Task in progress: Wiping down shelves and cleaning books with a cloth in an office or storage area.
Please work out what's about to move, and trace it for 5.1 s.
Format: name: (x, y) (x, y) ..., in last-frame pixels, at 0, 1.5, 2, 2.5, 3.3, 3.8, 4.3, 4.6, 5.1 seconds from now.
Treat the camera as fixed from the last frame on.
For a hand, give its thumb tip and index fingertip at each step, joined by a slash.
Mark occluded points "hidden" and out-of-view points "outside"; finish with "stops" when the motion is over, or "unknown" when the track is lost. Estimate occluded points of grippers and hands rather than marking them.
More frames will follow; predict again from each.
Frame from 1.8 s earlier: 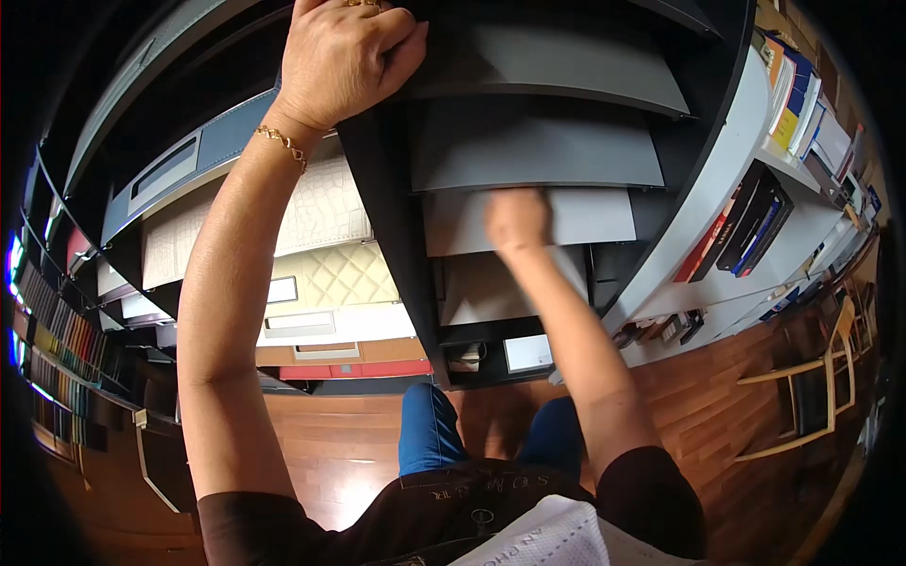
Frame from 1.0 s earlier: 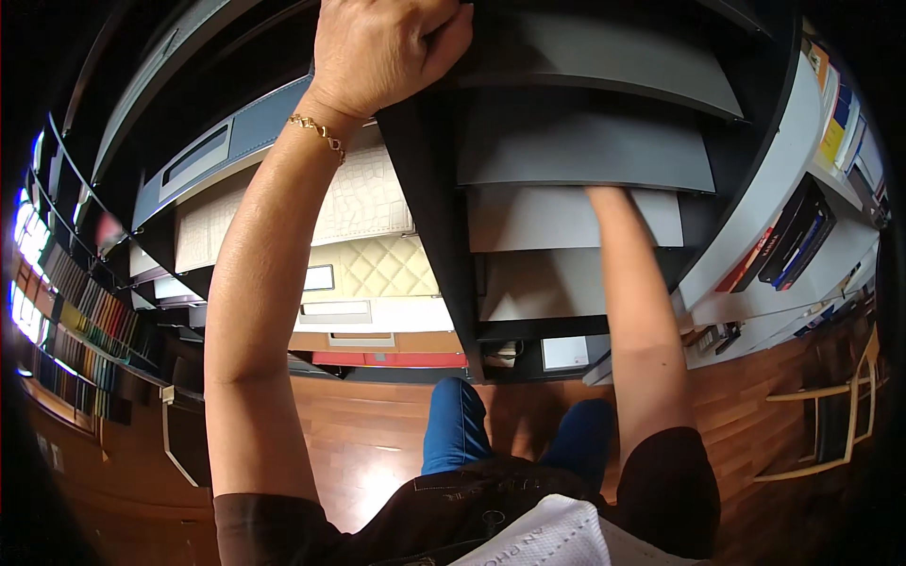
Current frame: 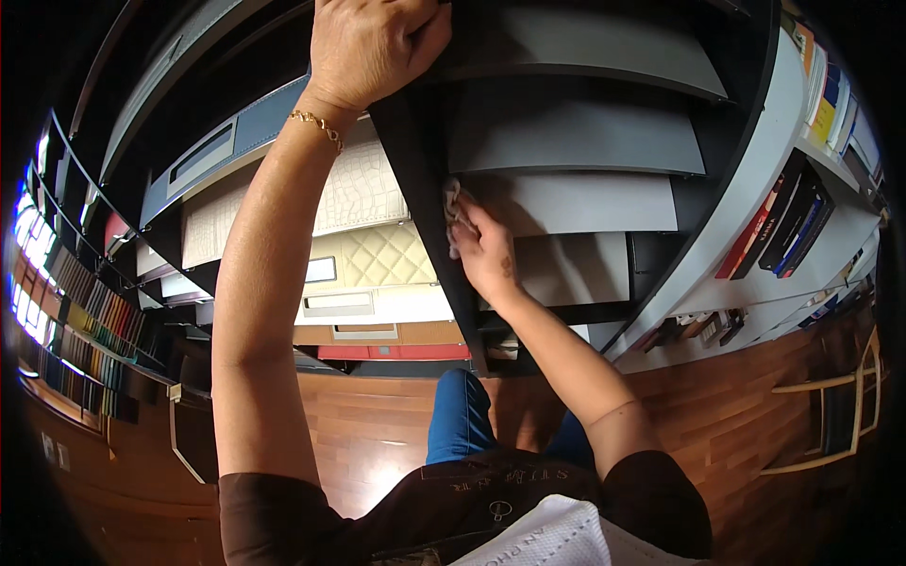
white cleaning cloth: (453, 207) hidden hidden (452, 222) (474, 256) hidden hidden hidden (581, 265)
left hand: (441, 7)/(414, 29) (435, 13)/(410, 32) (442, 16)/(421, 37) (444, 10)/(415, 34) (444, 11)/(417, 35) (436, 13)/(416, 32) (445, 10)/(426, 31) (437, 4)/(417, 28) (436, 37)/(416, 56)
right hand: (456, 218)/(456, 194) (475, 135)/(478, 116) (453, 127)/(460, 111) (460, 239)/(454, 209) (480, 269)/(472, 250) (477, 233)/(468, 221) (456, 191)/(458, 173) (467, 243)/(468, 225) (577, 278)/(582, 253)

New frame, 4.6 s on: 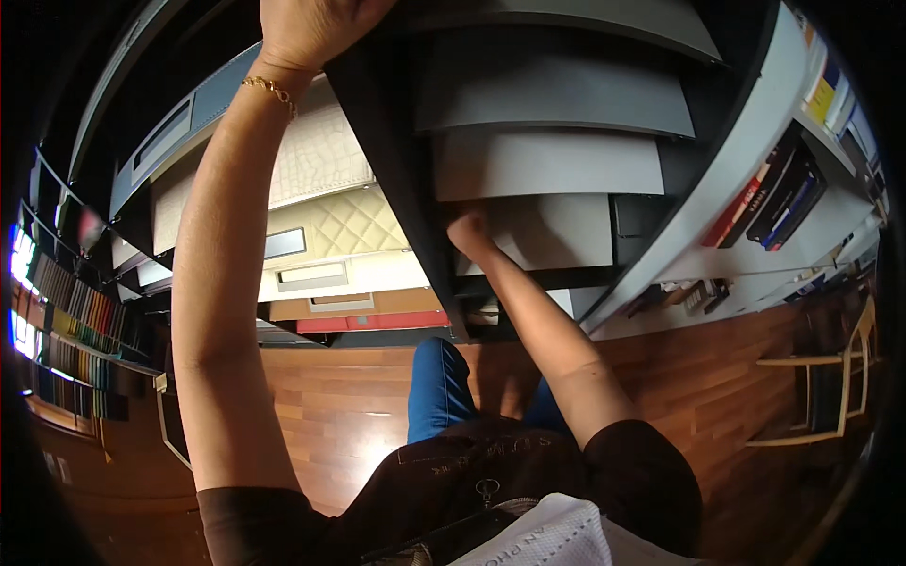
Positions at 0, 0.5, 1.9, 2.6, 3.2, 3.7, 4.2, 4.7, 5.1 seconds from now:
white cleaning cloth: hidden (568, 231) (553, 330) (542, 333) (606, 217) (624, 227) (641, 236) (598, 238) (561, 248)
left hand: outside outside/(390, 9) (541, 317)/(543, 310) (541, 328)/(550, 313) (616, 228)/(601, 208) (647, 200)/(648, 196) (638, 243)/(641, 238) (592, 252)/(597, 237) (560, 266)/(557, 256)
right hand: (450, 207)/(451, 189) (564, 245)/(570, 219) (591, 321)/(580, 290) (603, 280)/(621, 240) unknown

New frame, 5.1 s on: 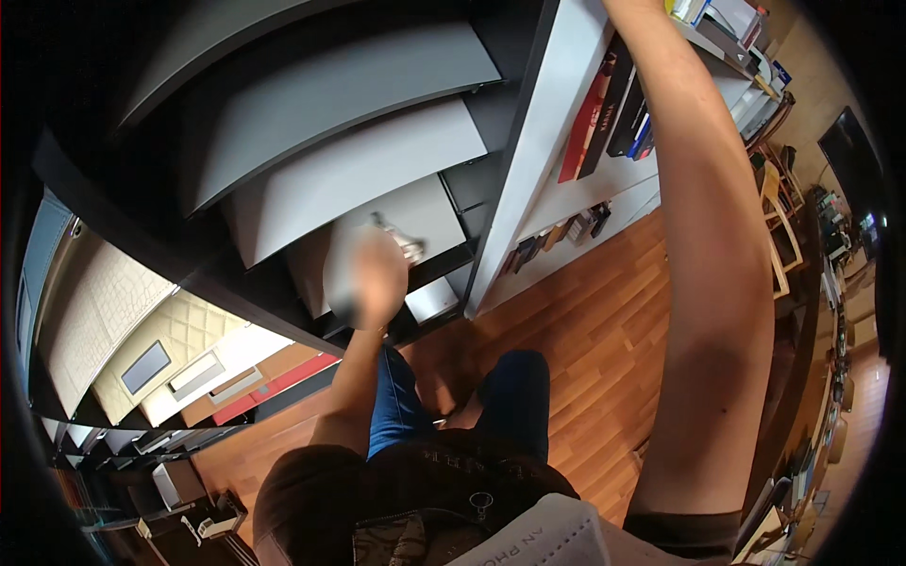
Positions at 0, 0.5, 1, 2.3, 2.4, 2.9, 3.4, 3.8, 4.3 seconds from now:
white cleaning cloth: (401, 243) (426, 227) hidden (395, 203) (417, 210) (330, 279) (363, 315) (404, 359) (461, 395)
left hand: (406, 262)/(400, 254) (449, 256)/(447, 237) (329, 203)/(322, 189) (397, 213)/(380, 192) (420, 222)/(412, 198) (352, 299)/(346, 272) (369, 324)/(375, 311) (400, 349)/(404, 341) (455, 369)/(470, 371)

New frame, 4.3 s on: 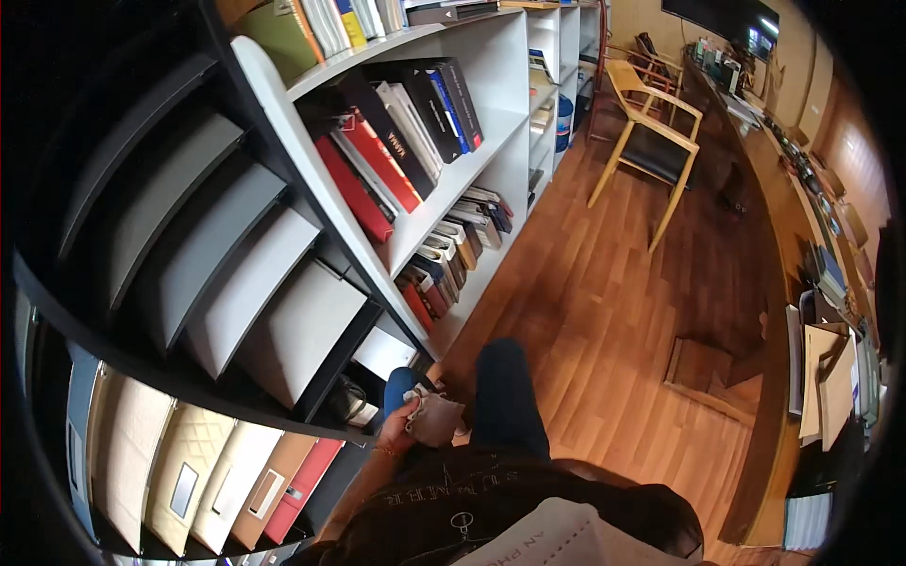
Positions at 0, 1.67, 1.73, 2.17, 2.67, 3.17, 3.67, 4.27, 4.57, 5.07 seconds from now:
white cleaning cloth: (435, 417) hidden hidden hidden hidden (476, 239) (403, 73) (320, 78) (364, 57) (401, 47)
left hand: (415, 398)/(431, 395) (548, 168)/(557, 177) (576, 163)/(583, 171) (494, 140)/(495, 143) (486, 294)/(495, 297) (467, 239)/(461, 237) (322, 158)/(266, 142) (288, 186)/(248, 169) (284, 186)/(247, 174) (278, 197)/(240, 194)

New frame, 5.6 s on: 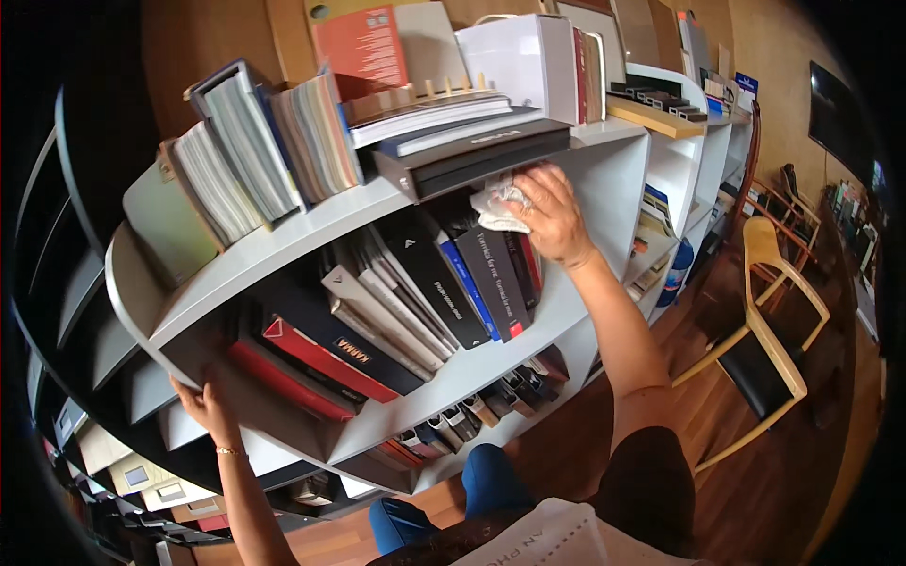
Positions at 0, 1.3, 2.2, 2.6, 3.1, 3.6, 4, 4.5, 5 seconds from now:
white cleaning cloth: (500, 202) (624, 160) (585, 176) (571, 229) (559, 259) (565, 291) (549, 309) (462, 407) (460, 484)
left hand: (207, 373)/(178, 358) (189, 381)/(166, 368) (187, 385)/(168, 376) (187, 387)/(166, 378) (185, 381)/(163, 371) (197, 369)/(177, 360) (206, 352)/(179, 343) (417, 452)/(403, 436) (449, 480)/(465, 474)
right hand: (524, 213)/(508, 202) (622, 184)/(612, 164) (594, 184)/(582, 167) (578, 247)/(569, 238) (551, 276)/(548, 260) (556, 310)/(557, 292) (538, 332)/(538, 313) (474, 428)/(466, 423) (537, 216)/(540, 203)

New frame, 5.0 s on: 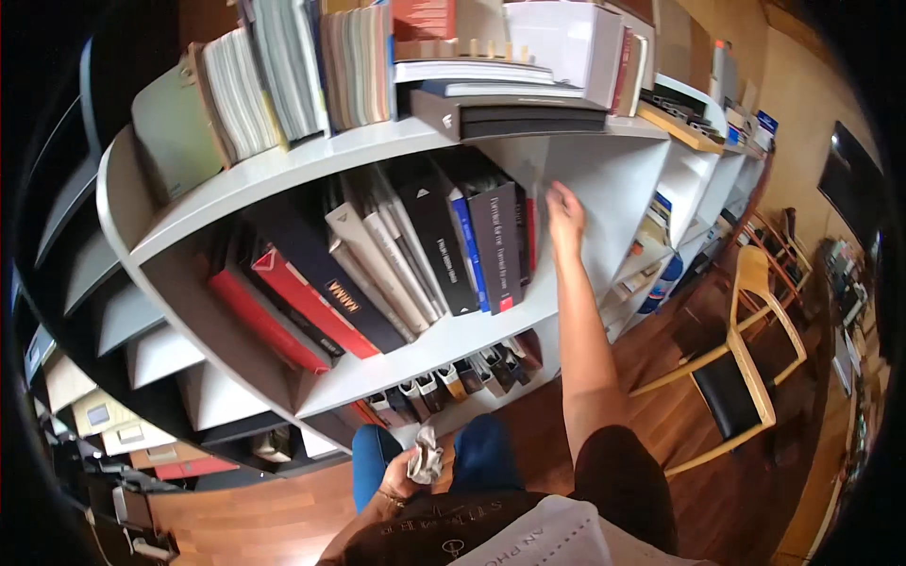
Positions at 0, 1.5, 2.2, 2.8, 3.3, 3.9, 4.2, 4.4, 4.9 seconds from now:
white cleaning cloth: (425, 456) (425, 445) (445, 400) (483, 399) (430, 409) (410, 435) (373, 394) (370, 390) (373, 376)
red and white booklet: (534, 226) (585, 325) (441, 388) (431, 398) (438, 401) stops
left hand: (415, 450)/(430, 446) (423, 436)/(429, 433) (438, 423)/(436, 404) (479, 423)/(480, 397) (419, 432)/(428, 404) (410, 448)/(392, 427) (393, 409)/(371, 395) (384, 398)/(366, 386) (384, 386)/(371, 375)
right hand: (540, 195)/(545, 183) (597, 374)/(595, 363) (471, 443)/(462, 424) (457, 461)/(441, 455) (480, 426)/(455, 423) (461, 433)/(442, 431) (456, 440)/(437, 437) (464, 451)/(459, 435) (438, 470)/(418, 426)

